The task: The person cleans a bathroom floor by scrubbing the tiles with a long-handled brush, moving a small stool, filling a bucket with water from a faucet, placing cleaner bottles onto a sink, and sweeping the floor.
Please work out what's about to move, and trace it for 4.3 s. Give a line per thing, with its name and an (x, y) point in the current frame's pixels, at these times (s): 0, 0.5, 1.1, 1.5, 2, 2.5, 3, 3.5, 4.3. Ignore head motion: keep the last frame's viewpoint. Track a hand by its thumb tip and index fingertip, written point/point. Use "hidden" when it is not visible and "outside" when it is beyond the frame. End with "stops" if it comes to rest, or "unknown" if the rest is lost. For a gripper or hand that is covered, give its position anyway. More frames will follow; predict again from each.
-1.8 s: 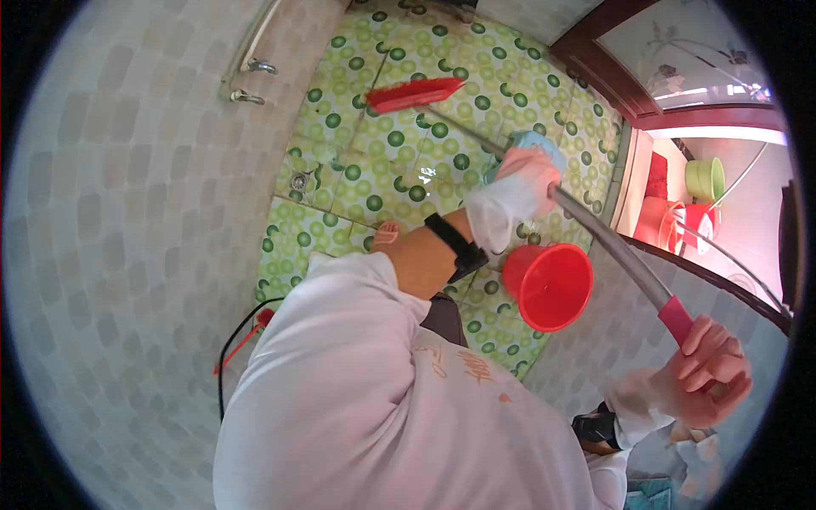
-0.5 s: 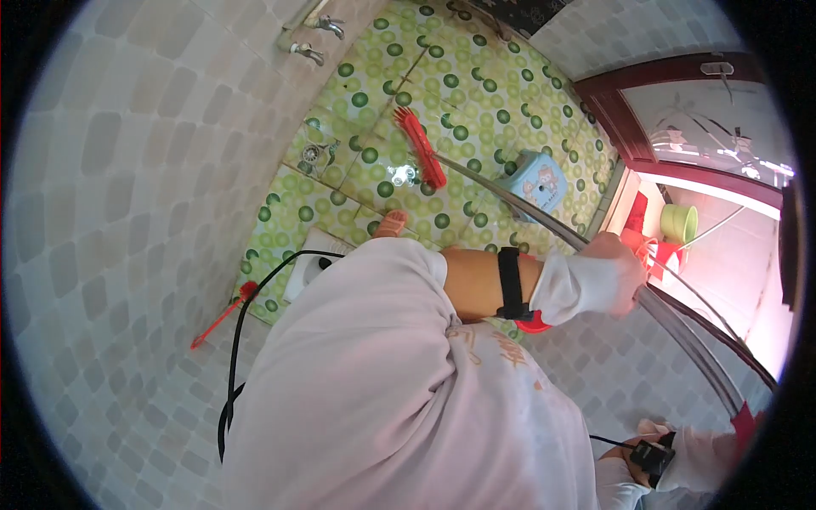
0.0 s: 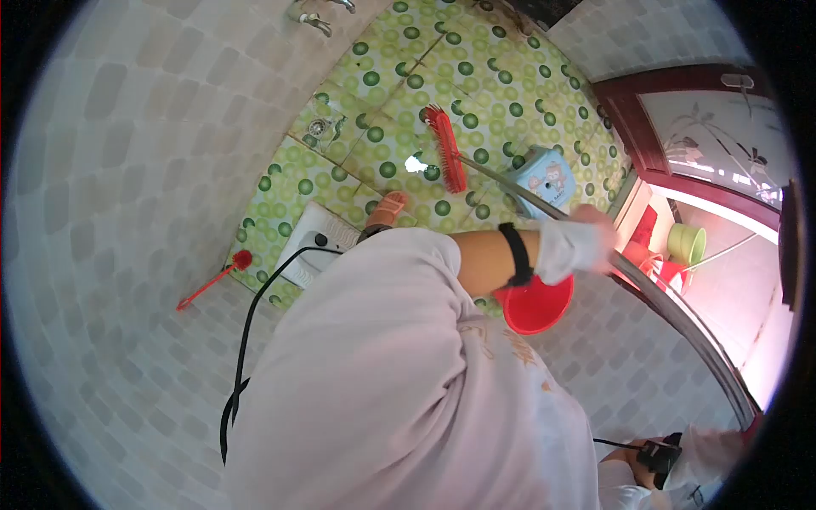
long-handled red floor brush: (548, 210) (569, 226) (567, 210) (513, 183) (518, 142) (504, 185) (558, 295) (529, 296) (466, 241)
left hand: (607, 261)/(603, 255) (631, 256)/(627, 241) (420, 134)/(408, 124) (405, 119)/(404, 118) (428, 118)/(418, 99) (578, 250)/(572, 242) (601, 331)/(599, 323) (509, 267)/(509, 262) (494, 259)/(497, 254)

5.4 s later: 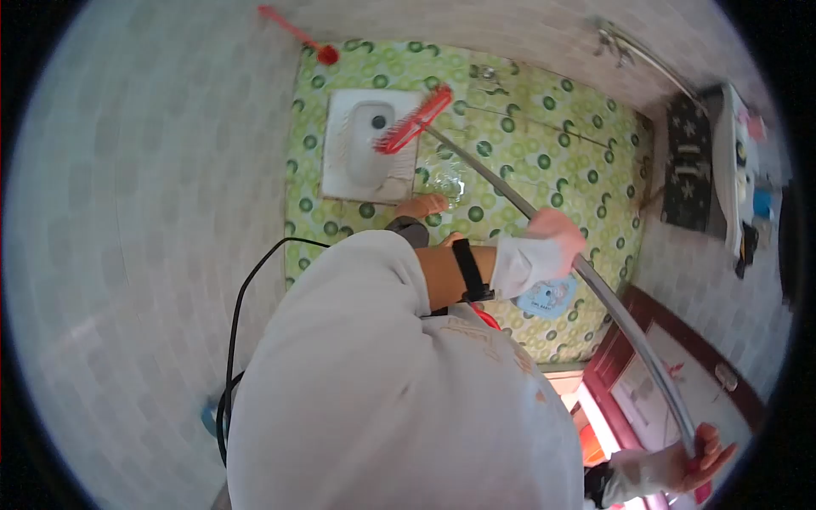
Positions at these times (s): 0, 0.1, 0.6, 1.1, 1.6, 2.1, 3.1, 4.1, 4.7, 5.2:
long-handled red floor brush: (520, 204) (473, 210) (371, 235) (336, 216) (287, 122) (367, 65) (487, 99) (424, 286) (392, 274) (315, 216)
left hand: (562, 261)/(561, 256) (531, 243)/(528, 239) (387, 220)/(382, 213) (365, 204)/(356, 202) (372, 111)/(367, 110) (443, 94)/(443, 88) (530, 159)/(531, 154) (416, 259)/(410, 252) (397, 242)/(391, 239) (404, 202)/(399, 197)
right hand: (711, 454)/(732, 435) (743, 410)/(757, 388) (603, 216)/(571, 211) (600, 92)/(597, 108) (695, 62)/(644, 36) (752, 211)/(718, 166) (732, 398)/(723, 373) (607, 432)/(606, 420) (581, 366)/(575, 352) (664, 369)/(650, 325)

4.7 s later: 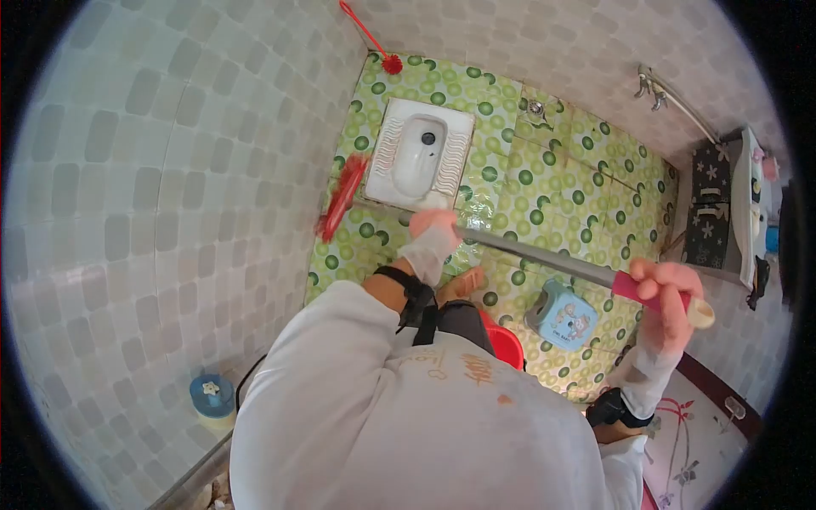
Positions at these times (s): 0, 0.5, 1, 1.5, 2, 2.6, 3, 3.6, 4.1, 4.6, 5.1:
long-handled red floor brush: (472, 235) (402, 170) (422, 149) (438, 132) (445, 220) (556, 205) (554, 256) (490, 267) (439, 349) (438, 339) (436, 359)
left hand: (459, 226)/(453, 223) (475, 186)/(470, 181) (492, 169)/(489, 165) (502, 156)/(499, 153) (499, 246)/(498, 242) (594, 253)/(596, 246) (570, 312)/(573, 309) (469, 320)/(470, 320) (398, 377)/(400, 375) (397, 352)/(401, 349) (433, 333)/(434, 328)
right hand: (665, 286)/(660, 272) (734, 232)/(715, 203) (768, 196)/(747, 180) (779, 227)/(765, 193) (745, 315)/(732, 310) unknown

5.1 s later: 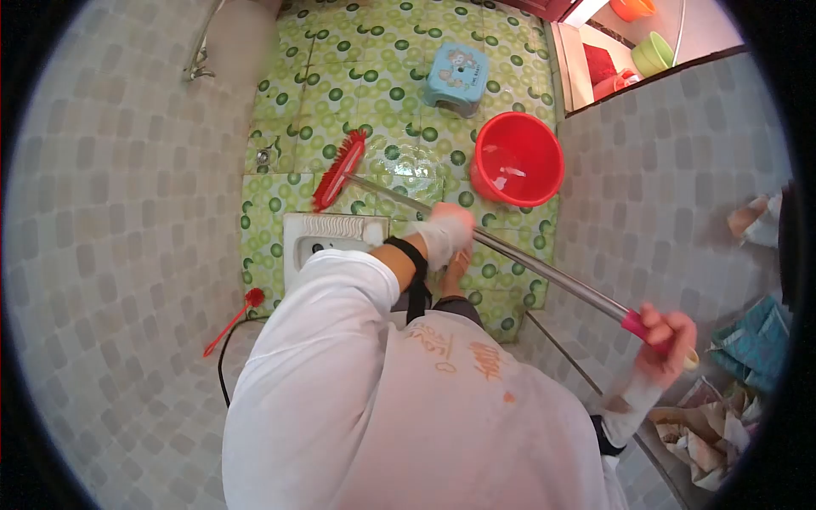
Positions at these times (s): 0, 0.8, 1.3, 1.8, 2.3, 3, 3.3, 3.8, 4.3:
long-handled red floor brush: (485, 238) (419, 167) (370, 128) (388, 61) (431, 10) outside outside outside outside
left hand: (472, 235)/(468, 234) (486, 190)/(482, 183) (441, 143)/(435, 143) (444, 81)/(441, 88) (473, 53)/(471, 49) outside outside outside outside
right hand: (697, 335)/(684, 319) (726, 300)/(715, 288) (662, 169)/(637, 174) (638, 35)/(617, 46) (623, 6)/(612, 17) outside outside unknown

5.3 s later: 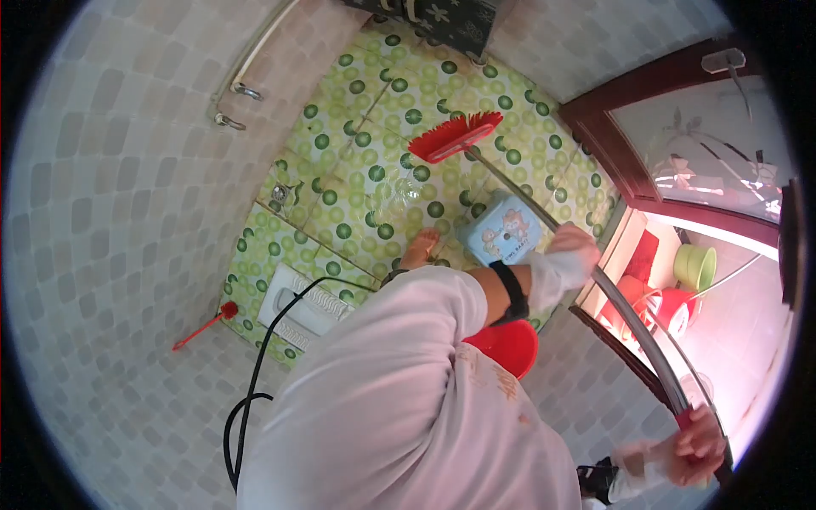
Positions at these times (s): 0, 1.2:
long-handled red floor brush: (542, 215) (585, 284)
left hand: (574, 263)/(576, 257) (584, 319)/(585, 316)
right hand: (718, 446)/(692, 449) (663, 495)/(644, 489)

